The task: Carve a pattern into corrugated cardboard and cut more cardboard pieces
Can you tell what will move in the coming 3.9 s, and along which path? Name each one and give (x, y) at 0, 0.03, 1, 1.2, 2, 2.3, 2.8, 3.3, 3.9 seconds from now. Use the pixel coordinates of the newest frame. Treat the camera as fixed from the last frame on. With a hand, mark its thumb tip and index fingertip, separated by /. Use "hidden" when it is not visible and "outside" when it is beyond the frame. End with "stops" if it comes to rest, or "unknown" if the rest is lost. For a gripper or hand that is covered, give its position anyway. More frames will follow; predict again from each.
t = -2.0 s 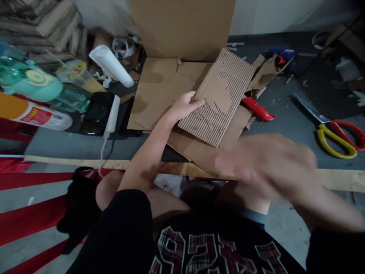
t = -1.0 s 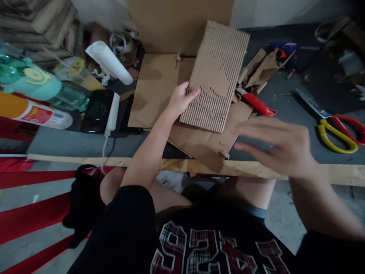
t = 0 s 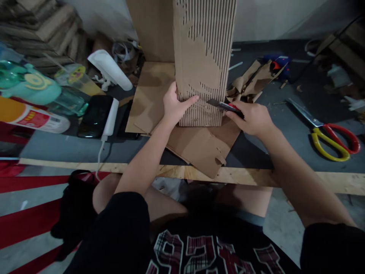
carved corrugated cardboard panel: (202, 58) (203, 58) (200, 58) (200, 58) (198, 56) (198, 58) (207, 62) (211, 59) (213, 59)
red utility knife: (234, 110) (235, 110) (239, 114) (238, 114) (238, 113) (246, 104) (260, 109) stops
left hand: (199, 94)/(187, 79) (199, 94)/(186, 79) (198, 92)/(184, 75) (198, 92)/(184, 75) (195, 96)/(182, 81) (195, 97)/(182, 81) (204, 99)/(191, 92) (208, 101)/(194, 96) (209, 104)/(194, 98)
right hand: (228, 113)/(228, 108) (230, 113)/(230, 108) (232, 114)/(232, 111) (233, 114)/(231, 112) (233, 114)/(232, 111) (241, 104)/(241, 101) (220, 120)/(219, 107) (222, 115)/(222, 114) (226, 112)/(222, 114)

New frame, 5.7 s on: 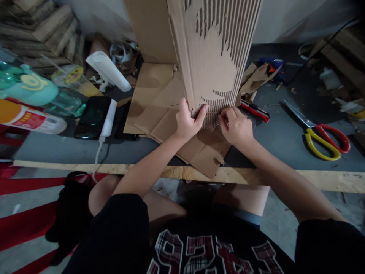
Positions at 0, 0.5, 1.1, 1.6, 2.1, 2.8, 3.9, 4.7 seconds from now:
carved corrugated cardboard panel: (213, 59) (212, 59) (211, 60) (188, 60) (176, 76) (178, 80) (177, 78) (178, 75)
left hand: (207, 108)/(192, 100) (208, 107)/(191, 100) (206, 107)/(190, 100) (188, 98)/(182, 95) (174, 101)/(188, 91) (175, 100)/(191, 94) (178, 101)/(195, 95) (184, 107)/(203, 99)
right hand: (220, 117)/(221, 117) (221, 117)/(221, 117) (211, 128)/(210, 129) (223, 109)/(227, 106) (229, 102)/(228, 101) (223, 107)/(226, 108) stops

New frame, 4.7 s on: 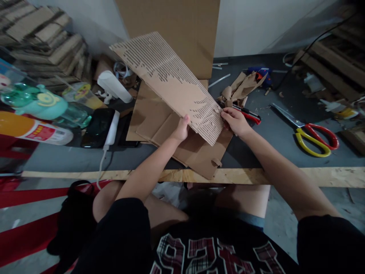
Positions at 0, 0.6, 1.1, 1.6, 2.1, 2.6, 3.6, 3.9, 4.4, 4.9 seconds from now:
carved corrugated cardboard panel: (174, 87) (176, 80) (182, 89) (189, 90) (171, 91) (175, 92) (213, 95) (209, 114) (187, 96) (180, 90)
red utility knife: (248, 115) (248, 115) (248, 115) (248, 115) (244, 112) (250, 97) (253, 108) (249, 108) (231, 116) (227, 115)
left hand: (181, 114)/(198, 106) (153, 100)/(195, 102) (166, 93)/(166, 90) (176, 95)/(186, 98) (172, 97)/(177, 95) (176, 98)/(177, 99) (173, 96)/(180, 98) (188, 107)/(193, 114) (186, 109)/(179, 102) (182, 106)/(174, 99)
right hand: (216, 113)/(220, 115) (218, 114)/(219, 117) (232, 102)/(229, 104) (226, 108)/(227, 101) (241, 116)/(247, 109) (245, 107)/(247, 98) (245, 110)/(247, 102) (241, 110)/(241, 104) (222, 116)/(226, 101) (225, 115)/(219, 107)

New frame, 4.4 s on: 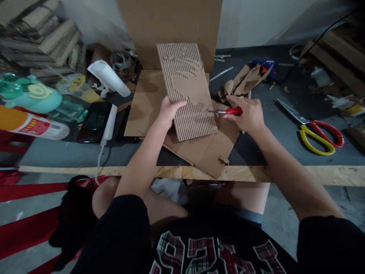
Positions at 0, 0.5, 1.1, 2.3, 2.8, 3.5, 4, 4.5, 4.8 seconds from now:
carved corrugated cardboard panel: (187, 90) (179, 83) (177, 82) (171, 72) (171, 71) (166, 66) (169, 68) (172, 74) (189, 84)
red utility knife: (234, 111) (229, 110) (230, 116) (228, 110) (231, 108) (231, 109) (234, 109) (230, 110) (238, 104)
left hand: (186, 104)/(178, 96) (182, 100)/(174, 92) (181, 98)/(173, 90) (179, 100)/(176, 94) (179, 98)/(176, 93) (176, 98)/(175, 91) (179, 99)/(177, 89) (182, 105)/(181, 90) (190, 110)/(186, 97)
right hand: (224, 111)/(228, 96) (226, 111)/(221, 102) (224, 114)/(221, 111) (222, 112)/(223, 101) (223, 109)/(224, 98) (225, 110)/(226, 99) (227, 108)/(226, 99) (224, 110)/(223, 101) (229, 104)/(231, 94)

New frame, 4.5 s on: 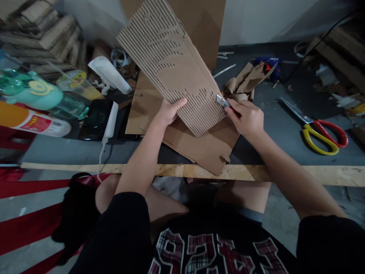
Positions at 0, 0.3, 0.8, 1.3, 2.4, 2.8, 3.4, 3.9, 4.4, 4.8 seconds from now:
carved corrugated cardboard panel: (175, 71) (192, 81) (186, 82) (186, 80) (191, 86) (191, 85) (178, 81) (177, 79) stops
red utility knife: (233, 109) (241, 102) (235, 112) (254, 117) (254, 117) (240, 112) (233, 105) (226, 115) (229, 119) (228, 118)
left hand: (185, 103)/(183, 88) (193, 108)/(189, 95) (191, 106)/(185, 95) (192, 107)/(186, 96) (193, 108)/(189, 96) (192, 108)/(190, 95) (179, 104)/(177, 91) (177, 102)/(175, 89) stops
right hand: (227, 109)/(226, 100) (232, 103)/(234, 92) (221, 114)/(223, 105) (228, 111)/(226, 110) (218, 117)/(215, 120) (234, 106)/(227, 109) (227, 110)/(228, 103) (220, 118)/(219, 111) stops

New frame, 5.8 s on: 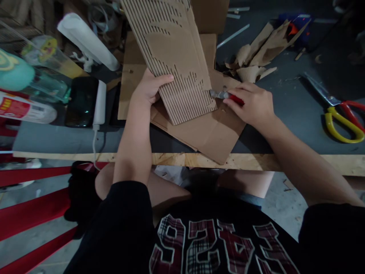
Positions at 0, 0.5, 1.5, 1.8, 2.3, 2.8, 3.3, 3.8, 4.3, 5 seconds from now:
carved corrugated cardboard panel: (171, 50) (171, 48) (181, 52) (177, 49) (173, 47) (169, 46) (173, 47) (200, 69) (197, 65) (197, 75)
red utility knife: (234, 98) (236, 94) (239, 89) (237, 103) (241, 98) (240, 95) (240, 93) (274, 64) (268, 89) (268, 89)
left hand: (177, 76)/(173, 60) (178, 76)/(173, 60) (180, 85)/(176, 70) (179, 83)/(176, 70) (178, 82)/(176, 70) (176, 79)/(177, 68) (178, 84)/(176, 71) (186, 99)/(186, 80) (189, 97)/(187, 78) (188, 97)/(188, 82)
right hand: (225, 100)/(224, 93) (224, 98)/(224, 89) (231, 95)/(229, 83) (230, 103)/(225, 99) (232, 100)/(229, 94) (231, 98)/(229, 88) (230, 94)/(230, 82) (260, 70)/(259, 63) (223, 108)/(214, 107) (216, 116)/(213, 116)

